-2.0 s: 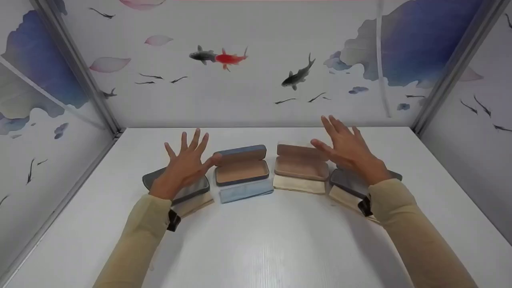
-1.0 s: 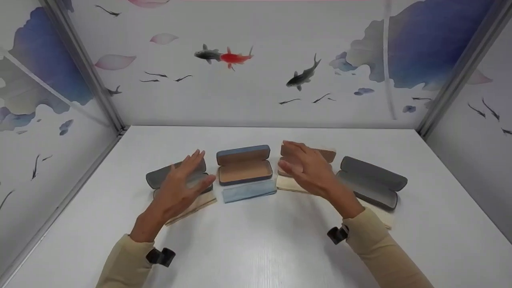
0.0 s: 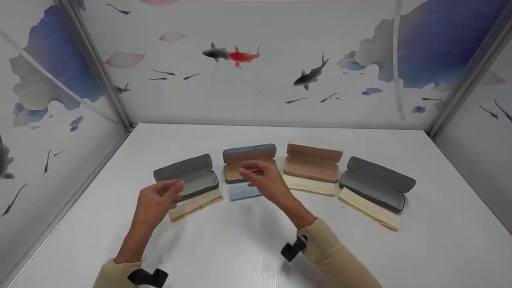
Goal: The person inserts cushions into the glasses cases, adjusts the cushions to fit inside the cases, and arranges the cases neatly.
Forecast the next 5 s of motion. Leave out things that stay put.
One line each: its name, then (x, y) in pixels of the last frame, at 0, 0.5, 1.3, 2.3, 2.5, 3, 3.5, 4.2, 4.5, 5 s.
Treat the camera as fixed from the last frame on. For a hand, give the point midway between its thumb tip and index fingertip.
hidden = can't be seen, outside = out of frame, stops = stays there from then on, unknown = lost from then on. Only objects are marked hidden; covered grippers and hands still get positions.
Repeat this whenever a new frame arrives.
folded beige cloth: (196, 204) (196, 204) (196, 204) (193, 204) (193, 204) (191, 201) (192, 194) (185, 176) (186, 179) (186, 181)
left hand: (187, 182) (176, 193) (171, 207) (177, 212) (176, 212) (173, 205) (174, 196) (165, 179) (167, 183) (167, 185)
right hand: (244, 169) (231, 174) (223, 185) (221, 192) (221, 194) (220, 194) (221, 186) (215, 168) stops

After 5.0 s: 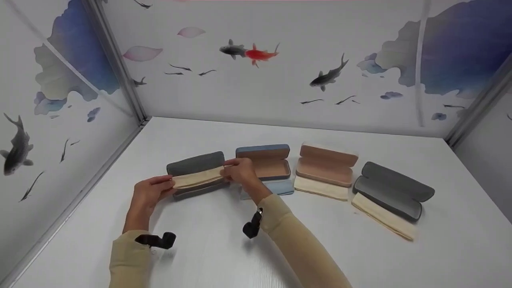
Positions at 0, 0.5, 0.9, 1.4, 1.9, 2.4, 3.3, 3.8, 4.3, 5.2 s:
left hand: (179, 180) (179, 182) (179, 184) (179, 184) (178, 183) (169, 176) (172, 169) (175, 172) (178, 174) (182, 180)
right hand: (226, 168) (227, 169) (228, 170) (228, 171) (229, 172) (234, 166) (228, 153) (226, 161) (224, 162) (226, 172)

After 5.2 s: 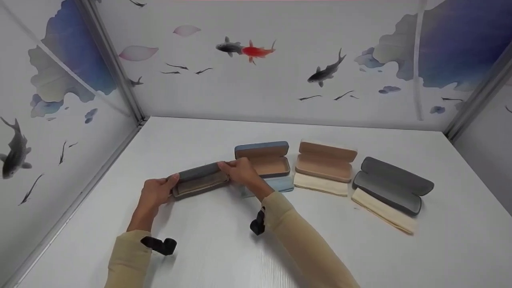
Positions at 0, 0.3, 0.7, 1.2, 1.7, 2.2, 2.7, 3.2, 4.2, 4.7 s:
left hand: (182, 180) (182, 180) (183, 181) (183, 183) (180, 185) (179, 187) (182, 174) (207, 163) (241, 167) (246, 180)
right hand: (225, 170) (225, 170) (230, 174) (226, 176) (227, 171) (226, 172) (232, 166) (256, 155) (295, 168) (291, 176)

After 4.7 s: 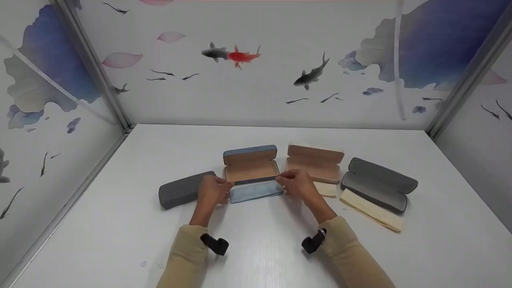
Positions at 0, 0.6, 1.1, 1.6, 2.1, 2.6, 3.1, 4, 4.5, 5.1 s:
folded light blue cloth: (256, 190) (257, 191) (255, 188) (254, 182) (252, 180) (253, 171) stops
left hand: (235, 185) (237, 192) (234, 192) (233, 182) (232, 180) (233, 171) (233, 170) (231, 170) (230, 169) (225, 152)
right hand: (281, 179) (280, 184) (281, 180) (280, 174) (279, 174) (279, 165) (278, 162) (276, 162) (277, 163) (280, 152)

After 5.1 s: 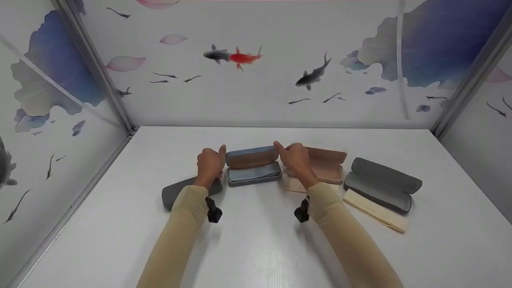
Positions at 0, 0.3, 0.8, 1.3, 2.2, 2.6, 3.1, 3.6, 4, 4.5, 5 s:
left hand: (228, 154) (233, 154) (233, 156) (236, 159) (237, 163) (236, 167) (236, 169) (236, 171) (236, 173) stops
right hand: (282, 153) (278, 151) (277, 154) (277, 154) (280, 159) (279, 161) (282, 162) (282, 164) (280, 167) stops

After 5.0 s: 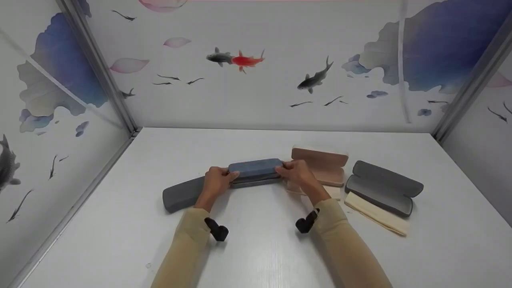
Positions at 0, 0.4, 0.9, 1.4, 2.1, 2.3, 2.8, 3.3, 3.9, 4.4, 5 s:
left hand: (240, 178) (242, 176) (242, 176) (241, 180) (242, 178) (240, 167) (259, 152) (279, 152) (295, 162) (297, 173) (293, 183)
right hand: (280, 169) (281, 167) (282, 168) (282, 170) (281, 170) (284, 168) (306, 157) (332, 160) (346, 173) (344, 182) (340, 192)

